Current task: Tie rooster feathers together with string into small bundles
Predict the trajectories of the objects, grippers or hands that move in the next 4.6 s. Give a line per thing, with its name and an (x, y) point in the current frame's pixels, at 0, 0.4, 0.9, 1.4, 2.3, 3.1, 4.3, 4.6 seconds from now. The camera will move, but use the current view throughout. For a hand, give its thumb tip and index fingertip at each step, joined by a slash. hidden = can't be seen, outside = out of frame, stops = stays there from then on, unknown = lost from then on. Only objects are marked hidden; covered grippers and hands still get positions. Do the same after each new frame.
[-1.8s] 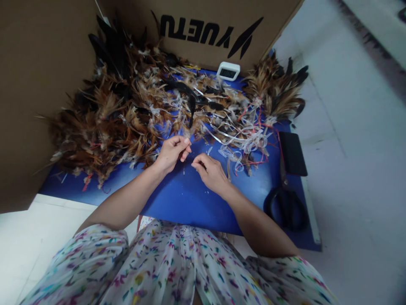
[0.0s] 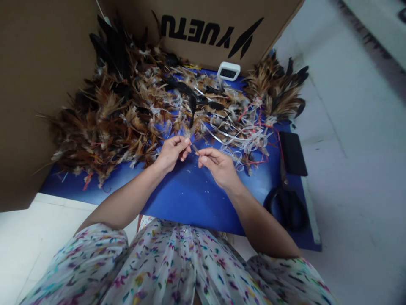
black and brown feather bundle: (191, 119) (200, 128) (209, 139) (211, 143) (211, 143) (212, 143) stops
left hand: (195, 138)/(189, 145) (200, 144)/(193, 151) (205, 151)/(197, 159) (207, 155)/(198, 161) (206, 155)/(197, 163) (203, 157)/(197, 164) stops
right hand: (199, 157)/(197, 154) (202, 153)/(204, 153) (202, 153)/(205, 152) (204, 152)/(206, 151) (202, 153)/(205, 152) (202, 153)/(205, 153) stops

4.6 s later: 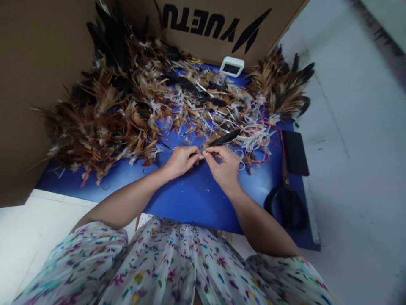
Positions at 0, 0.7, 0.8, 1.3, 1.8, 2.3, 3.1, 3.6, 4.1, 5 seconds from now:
black and brown feather bundle: (216, 142) (215, 143) (214, 143) (212, 142) (186, 116) (172, 110) (171, 108) (164, 106) (163, 105) (168, 107)
left hand: (202, 155)/(197, 162) (203, 155)/(197, 162) (203, 154)/(197, 162) (204, 154)/(197, 162) (193, 134)/(189, 145) (184, 126)/(181, 136) (183, 126)/(180, 135) stops
right hand: (206, 152)/(204, 152) (206, 153)/(202, 154) (205, 153)/(202, 154) (209, 149)/(210, 148) (206, 135)/(204, 134) (179, 113)/(177, 116) (194, 107)/(189, 102) (183, 97)/(188, 106) (165, 104)/(164, 108) (196, 124)/(193, 122)

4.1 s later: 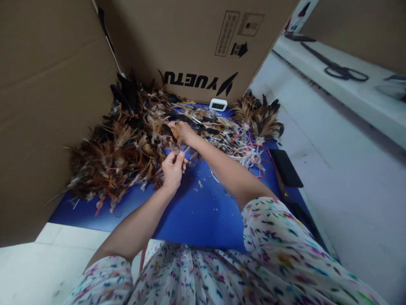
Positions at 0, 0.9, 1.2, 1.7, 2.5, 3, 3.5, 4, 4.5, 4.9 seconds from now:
black and brown feather bundle: (173, 137) (176, 138) (174, 137) (182, 139) (195, 144) (206, 152) (209, 152) (205, 149) (208, 150) (210, 152)
thin dark feather: hidden hidden hidden (204, 171) (206, 170) (212, 174) (209, 179) (205, 181) (204, 183) hidden
left hand: (185, 150)/(183, 160) (187, 150)/(183, 158) (185, 150)/(182, 157) (192, 152)/(187, 160) (204, 161)/(197, 166) (215, 174)/(206, 174) (213, 171)/(205, 174) (210, 166)/(203, 171) (211, 170)/(204, 173) (202, 165)/(201, 171)
right hand: (172, 136)/(170, 139) (198, 149)/(195, 148) (206, 146)/(202, 141) (217, 163)/(222, 155) (216, 173)/(220, 162) (215, 173)/(218, 164) (212, 176)/(211, 170) (205, 186)/(207, 189) (203, 185)/(206, 190) (221, 167)/(225, 170)

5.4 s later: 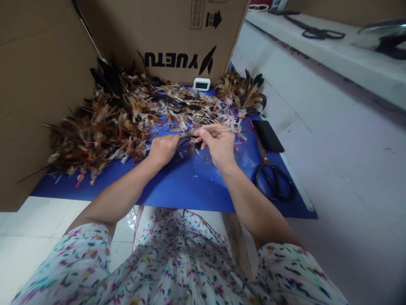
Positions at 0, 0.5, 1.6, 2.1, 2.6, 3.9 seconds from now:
right hand: (199, 128)/(201, 129) (191, 138)/(189, 140) (187, 140)/(187, 144) (187, 139)/(187, 143) (186, 140)/(186, 143) (212, 124)/(211, 129)

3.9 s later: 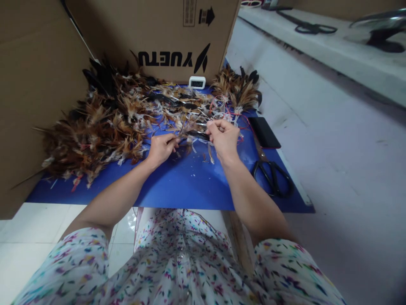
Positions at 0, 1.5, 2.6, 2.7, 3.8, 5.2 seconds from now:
black and brown feather bundle: (192, 131) (176, 114) (190, 123) (190, 123) (186, 121) (192, 124)
left hand: (178, 139)/(178, 146) (177, 129)/(173, 137) (186, 140)/(182, 145) (186, 140)/(182, 145) (185, 138)/(180, 144) (186, 141)/(183, 148)
right hand: (208, 122)/(207, 127) (194, 139)/(197, 141) (194, 140)/(198, 140) (194, 140)/(198, 140) (189, 134)/(194, 138) (188, 142)/(188, 141)

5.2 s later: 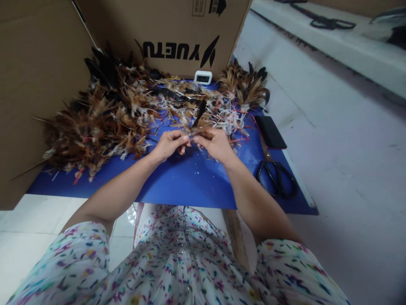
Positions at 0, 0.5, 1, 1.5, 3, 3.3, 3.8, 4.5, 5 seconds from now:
black and brown feather bundle: (198, 119) (195, 118) (197, 120) (194, 118) (194, 118) (196, 121) (197, 125) (206, 133) (208, 148)
left hand: (192, 137)/(188, 145) (193, 141)/(187, 149) (193, 144)/(187, 151) (191, 144)/(187, 150) (191, 144)/(187, 151) (192, 147)/(187, 153) (192, 150)/(187, 156) (197, 145)/(189, 151) (191, 144)/(190, 149)
right hand: (193, 138)/(193, 137) (194, 132)/(197, 134) (191, 133)/(196, 138) (192, 135)/(196, 138) (192, 138)/(195, 141) (191, 138)/(198, 144) (191, 141)/(197, 148) (201, 125)/(202, 129) (201, 126)/(200, 131)

